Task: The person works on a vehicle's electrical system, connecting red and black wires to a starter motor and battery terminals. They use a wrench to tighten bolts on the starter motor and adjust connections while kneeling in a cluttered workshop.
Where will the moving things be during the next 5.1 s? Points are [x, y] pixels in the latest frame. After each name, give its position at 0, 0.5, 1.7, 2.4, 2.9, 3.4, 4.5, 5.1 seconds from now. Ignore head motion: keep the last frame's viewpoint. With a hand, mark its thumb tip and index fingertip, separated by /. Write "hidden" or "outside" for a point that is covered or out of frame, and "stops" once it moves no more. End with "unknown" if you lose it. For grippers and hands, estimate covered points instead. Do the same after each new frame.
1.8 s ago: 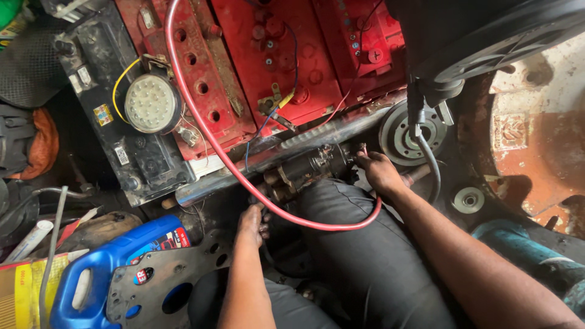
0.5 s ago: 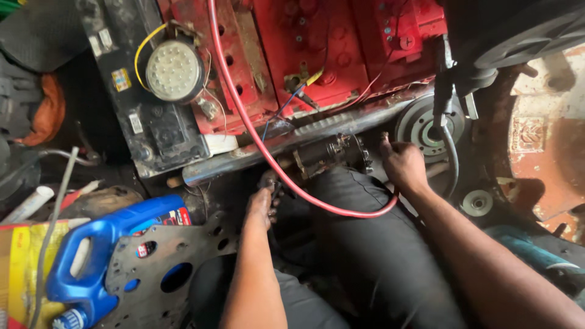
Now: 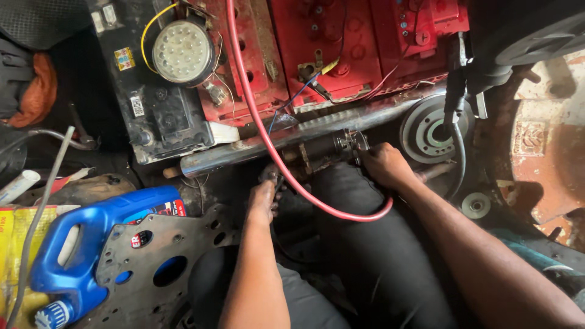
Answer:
thick red cable: [265, 137] [258, 140] [253, 143] stops

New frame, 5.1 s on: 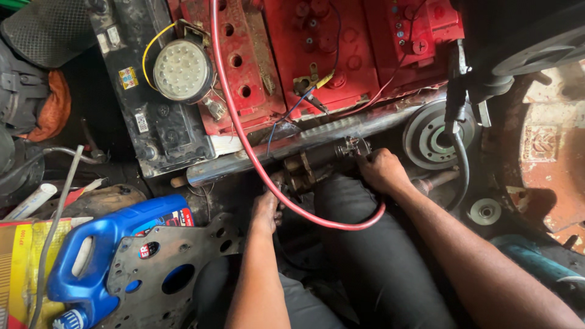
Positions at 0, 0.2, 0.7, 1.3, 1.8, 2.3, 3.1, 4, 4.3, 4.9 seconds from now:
thick red cable: [251, 154] [251, 154] [267, 146] [269, 146] [276, 146] [305, 136] [208, 175] [184, 203] [180, 200] [186, 204]
thick black cable: [291, 262] [291, 263] [292, 263] [293, 263] [294, 266] [291, 276] [287, 295] [282, 299] [287, 298] [289, 281]
starter motor: [319, 163] [319, 162] [330, 162] [330, 160] [327, 161] [317, 159] [317, 159] [307, 158] [306, 159] [299, 150]
left hand: [276, 182]/[281, 201] [276, 181]/[281, 201] [279, 184]/[286, 201] [278, 184]/[285, 201] [280, 185]/[287, 200] [266, 183]/[279, 201] [281, 229]/[292, 235] [266, 260]/[282, 250] [264, 258]/[283, 243] [252, 252]/[268, 234]
right hand: [357, 154]/[368, 167] [358, 154]/[369, 167] [395, 145]/[397, 154] [385, 140]/[379, 148] [384, 142]/[384, 150] [412, 139]/[410, 149] [335, 203]/[352, 180] [260, 251]/[233, 227] [257, 251]/[234, 231] [257, 248]/[227, 236]

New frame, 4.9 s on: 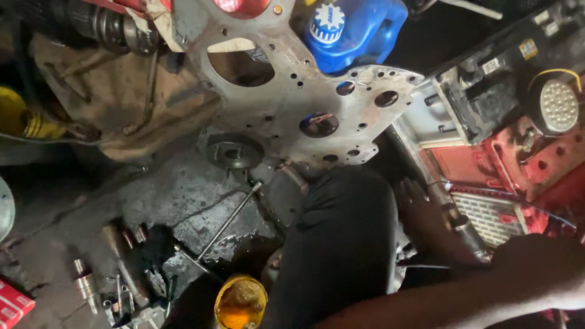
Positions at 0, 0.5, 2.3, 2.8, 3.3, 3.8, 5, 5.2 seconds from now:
thick red cable: [579, 211] [577, 214] hidden hidden hidden hidden [508, 184] [507, 182]
thick black cable: [430, 266] [437, 262] hidden hidden hidden hidden [444, 239] [443, 237]
starter motor: [457, 227] [447, 224] [432, 223] [425, 229] [418, 229] [430, 226] [417, 238] [417, 238]
left hand: [576, 274]/[540, 266] [576, 269]/[540, 264] [306, 260]/[303, 271] [303, 260]/[300, 271] [301, 252]/[298, 264] [324, 201]/[318, 214] [494, 196]/[484, 204] [494, 197]/[483, 203]
right hand: [387, 210]/[390, 180] [400, 219]/[396, 186] [407, 220]/[406, 188] [396, 223]/[400, 202] [394, 223]/[403, 200] [384, 197]/[387, 181] [474, 304]/[453, 292] [472, 301]/[456, 292]

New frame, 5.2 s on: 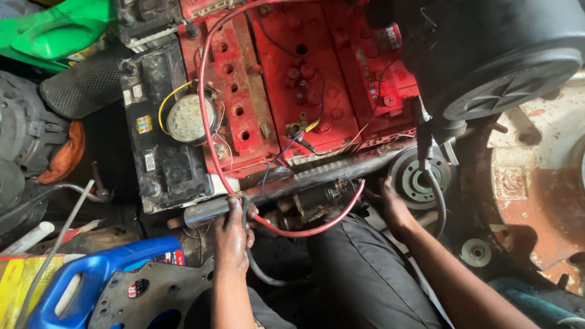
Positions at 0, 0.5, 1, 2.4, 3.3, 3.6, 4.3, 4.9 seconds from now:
thick red cable: [219, 175] [239, 191] [291, 195] [335, 207] [270, 222] [316, 192] [312, 179] [309, 171]
thick black cable: [261, 276] [277, 297] [282, 306] [295, 310] [300, 309] [304, 309] [302, 310] [300, 312]
left hand: [232, 198]/[245, 199] [254, 206]/[269, 210] [258, 220]/[274, 239] [278, 231]/[284, 240] [280, 232]/[288, 238] [283, 228]/[290, 240] [282, 232]/[287, 239] [277, 230]/[286, 247]
right hand: [384, 182]/[381, 178] [373, 197]/[360, 199] [387, 219]/[383, 222] [343, 203]/[344, 214] [386, 186]/[393, 215] [396, 262]/[386, 257] [382, 239]/[368, 222] [344, 201]/[350, 207]

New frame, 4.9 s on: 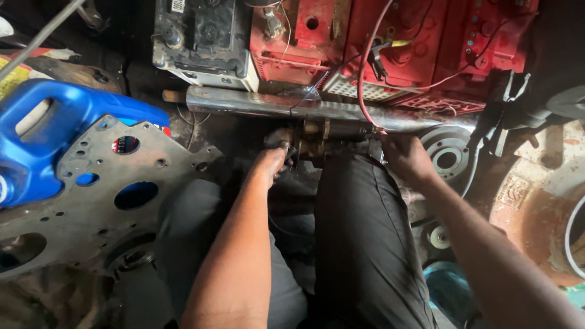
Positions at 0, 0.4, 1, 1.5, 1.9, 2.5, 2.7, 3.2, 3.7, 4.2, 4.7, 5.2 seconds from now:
left hand: [286, 144]/[288, 164] [287, 143]/[287, 163] [287, 145]/[288, 166] [285, 147]/[288, 163] [285, 146]/[286, 166] [285, 146]/[287, 165] [284, 144]/[288, 159] [284, 145]/[286, 159] [283, 145]/[285, 157] [284, 147]/[287, 154] stops
right hand: [384, 140]/[384, 149] [384, 139]/[377, 139] [383, 137]/[381, 149] [382, 134]/[374, 139] [379, 140]/[376, 147] [377, 135]/[373, 147] [384, 136]/[383, 152] [376, 128]/[376, 142] [377, 128]/[374, 136] [375, 125]/[372, 143] stops

